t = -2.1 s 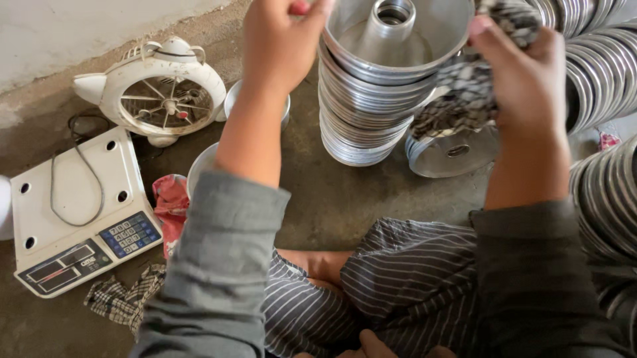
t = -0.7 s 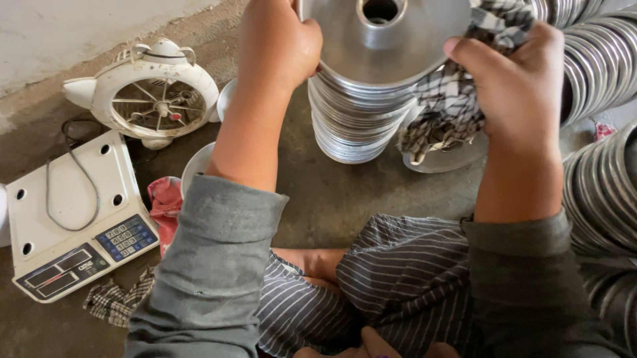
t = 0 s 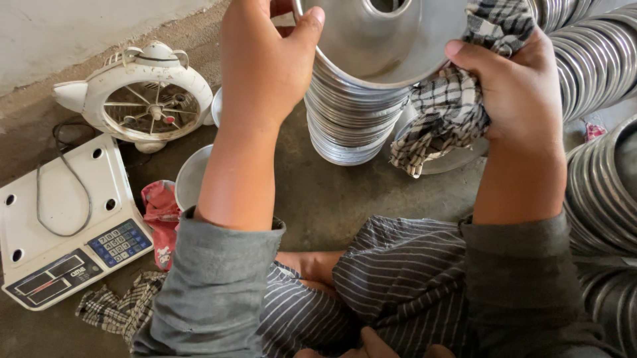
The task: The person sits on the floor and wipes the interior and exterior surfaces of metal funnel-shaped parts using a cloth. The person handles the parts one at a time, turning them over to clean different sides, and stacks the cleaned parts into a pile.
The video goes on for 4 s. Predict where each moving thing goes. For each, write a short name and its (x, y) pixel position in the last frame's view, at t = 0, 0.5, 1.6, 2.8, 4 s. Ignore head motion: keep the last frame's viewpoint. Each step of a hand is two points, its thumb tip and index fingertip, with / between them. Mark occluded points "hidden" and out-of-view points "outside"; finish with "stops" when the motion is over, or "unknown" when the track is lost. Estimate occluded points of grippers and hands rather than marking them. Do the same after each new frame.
black-and-white checkered cloth: (453, 97) (466, 87) (428, 127) hidden hidden
aluminium tube cake pan: (383, 18) (396, 12) (326, 74) (318, 212) (333, 210)
left hand: (318, 9)/outside outside (248, 197)/(214, 88) (307, 220)/(293, 208) (327, 245)/(325, 213)
right hand: (458, 46)/(465, 19) (484, 20)/(501, 10) (422, 88)/(419, 89) (291, 204)/(287, 195) (313, 197)/(309, 189)

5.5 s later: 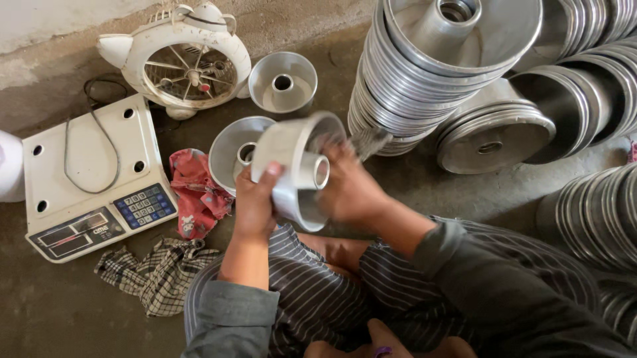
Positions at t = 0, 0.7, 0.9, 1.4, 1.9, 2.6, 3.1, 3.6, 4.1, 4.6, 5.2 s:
black-and-white checkered cloth: (364, 145) (344, 183) (391, 147) (327, 142) (350, 178) (363, 122) (404, 133) (361, 139) (563, 113) (502, 89) (539, 76)
aluminium tube cake pan: (299, 171) (296, 157) (316, 169) (285, 152) (304, 162) (338, 183) (328, 157) (243, 91) (249, 159) (245, 148) (245, 148)
aluminium tube cake pan: (462, 22) (462, 22) (462, 22) (462, 22) (462, 22) (462, 22) (462, 22) (462, 22) (462, 22) (446, 17) (507, 3)
left hand: (271, 166)/(279, 154) (243, 139)/(270, 148) (242, 140)/(272, 146) (229, 151)/(253, 145) (257, 154)/(279, 160) (296, 176)/(309, 196) (269, 191)/(289, 169) (287, 156)/(284, 148) (292, 175)/(274, 184) (367, 8)/(348, 9) (411, 5)/outside
right hand: (318, 197)/(304, 170) (319, 206)/(310, 181) (370, 165)/(345, 152) (340, 183)/(338, 145) (365, 152)/(344, 144) (385, 122)/(373, 124) (408, 142)/(375, 133) (409, 126)/(372, 114) outside/(625, 21) (522, 47)/(515, 33) (553, 39)/outside

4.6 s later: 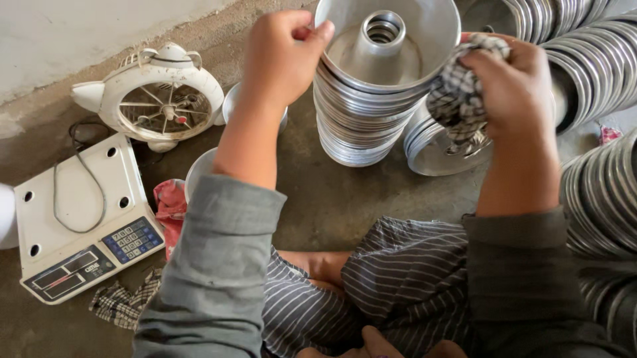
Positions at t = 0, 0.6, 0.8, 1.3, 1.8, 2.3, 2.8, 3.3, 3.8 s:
black-and-white checkered cloth: (462, 92) (488, 77) (480, 76) (474, 90) (475, 91) (458, 101) (257, 207) (306, 222) (325, 201)
aluminium tube cake pan: (386, 35) (417, 23) (424, 26) (433, 34) (438, 39) (286, 70) (305, 173) (285, 181) (290, 183)
left hand: (322, 31)/(305, 33) (349, 29)/(322, 22) (362, 71)/(326, 51) (373, 103)/(352, 38) (372, 102)/(358, 6) (276, 164)/(179, 14) (267, 208)/(244, 162) (284, 222)/(241, 161) (262, 193)/(268, 173)
right hand: (473, 51)/(464, 38) (494, 42)/outside (492, 47)/(503, 8) (482, 42)/(492, 20) (493, 40)/(500, 20) (488, 70)/(482, 38) (291, 221)/(285, 177) (299, 256)/(279, 204) (288, 223)/(282, 200)

